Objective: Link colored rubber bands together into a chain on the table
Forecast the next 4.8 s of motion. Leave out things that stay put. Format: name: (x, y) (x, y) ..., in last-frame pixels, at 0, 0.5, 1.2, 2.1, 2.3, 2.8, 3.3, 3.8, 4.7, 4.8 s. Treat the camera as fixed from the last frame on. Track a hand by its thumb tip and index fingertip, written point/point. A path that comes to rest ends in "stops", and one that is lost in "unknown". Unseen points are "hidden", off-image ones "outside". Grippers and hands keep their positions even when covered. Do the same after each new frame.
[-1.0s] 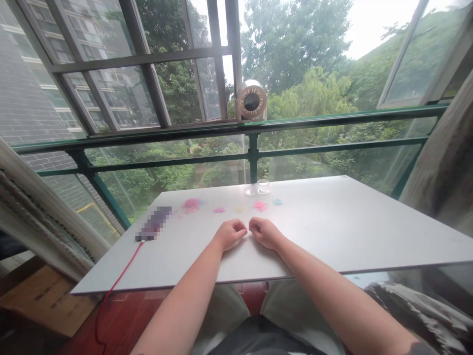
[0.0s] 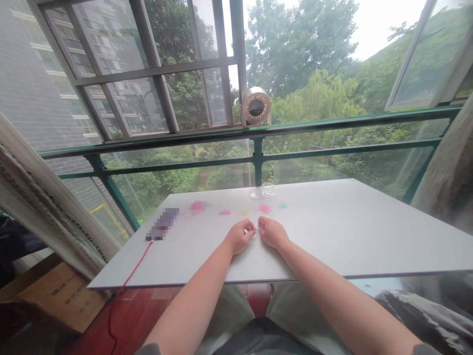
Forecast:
left hand: (254, 232)/(254, 232) (251, 231)/(252, 234) (250, 229)/(254, 219) (254, 236)/(256, 218) (256, 236)/(257, 219) (257, 239)/(260, 223) (253, 230)/(256, 229) (257, 234)/(258, 233) (252, 225)/(249, 222) (252, 225)/(250, 223)
right hand: (261, 227)/(259, 228) (260, 229)/(257, 231) (260, 229)/(255, 227) (261, 226)/(255, 227) (261, 226)/(256, 217) (257, 226)/(257, 227) (257, 229)/(255, 229) (256, 232)/(256, 234) (260, 225)/(261, 226) (262, 223)/(262, 225)

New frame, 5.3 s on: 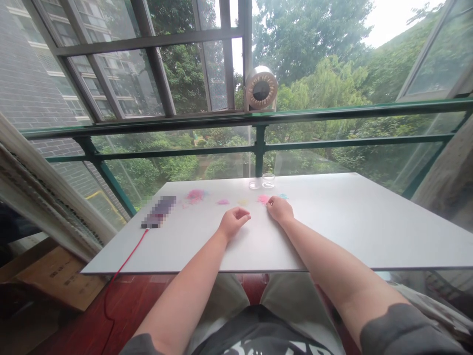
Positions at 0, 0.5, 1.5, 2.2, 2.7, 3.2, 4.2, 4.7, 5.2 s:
left hand: (250, 218)/(249, 215) (249, 218)/(249, 216) (250, 218)/(248, 216) (249, 218)/(248, 216) (249, 218)/(248, 217) (249, 218)/(248, 217) (244, 220)/(244, 217) (197, 212)/(190, 203) (205, 197)/(209, 192)
right hand: (269, 204)/(268, 205) (270, 204)/(267, 204) (271, 206)/(266, 195) (271, 206)/(263, 196) (269, 208)/(262, 195) (267, 198)/(265, 201) (256, 211)/(265, 216) (257, 216)/(265, 222) (258, 218)/(266, 223)

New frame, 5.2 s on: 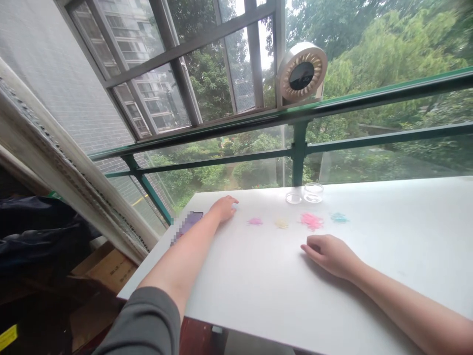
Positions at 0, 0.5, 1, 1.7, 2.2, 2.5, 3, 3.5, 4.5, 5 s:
bunch of blue and mixed-color rubber bands: (230, 209) (230, 209) (223, 205) (271, 250) (293, 268) stops
bunch of pink and purple rubber bands: (223, 214) (223, 214) (223, 214) (223, 214) (223, 214) (223, 214) hidden hidden (240, 220) (300, 264)
left hand: (234, 211)/(238, 204) (226, 209)/(231, 209) (223, 206)/(225, 205) (269, 250)/(273, 248) (282, 247)/(286, 239) (247, 223)/(248, 217) (232, 215)/(231, 206) (230, 206)/(230, 208) (244, 217)/(244, 221) (301, 262)/(299, 261)
right hand: (305, 246)/(319, 256) (306, 248)/(321, 257) (306, 247)/(319, 256) (310, 255)/(317, 260) (315, 251)/(312, 252) (315, 255)/(312, 256) (311, 259)/(314, 263) (311, 261)/(316, 266) (312, 258)/(315, 263) (310, 255)/(306, 255)

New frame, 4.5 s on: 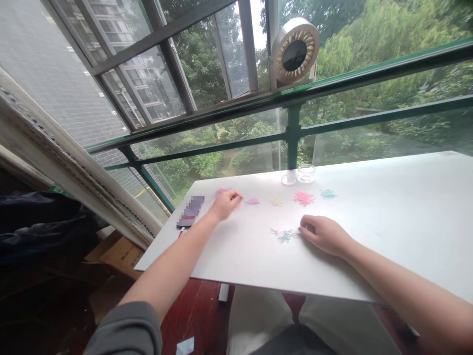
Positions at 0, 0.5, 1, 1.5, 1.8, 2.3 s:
bunch of pink and purple rubber bands: (239, 201) (292, 234) (288, 233) stops
left hand: (242, 197)/(242, 201) (293, 232)/(292, 232) (302, 234)/(300, 228) (277, 215)/(282, 215) (286, 224)/(288, 226) (283, 220)/(286, 226)
right hand: (302, 228)/(305, 232) (301, 226)/(297, 227) (303, 229)/(302, 231) (305, 227)/(294, 227) (305, 231)/(295, 232) (306, 232)/(300, 230)

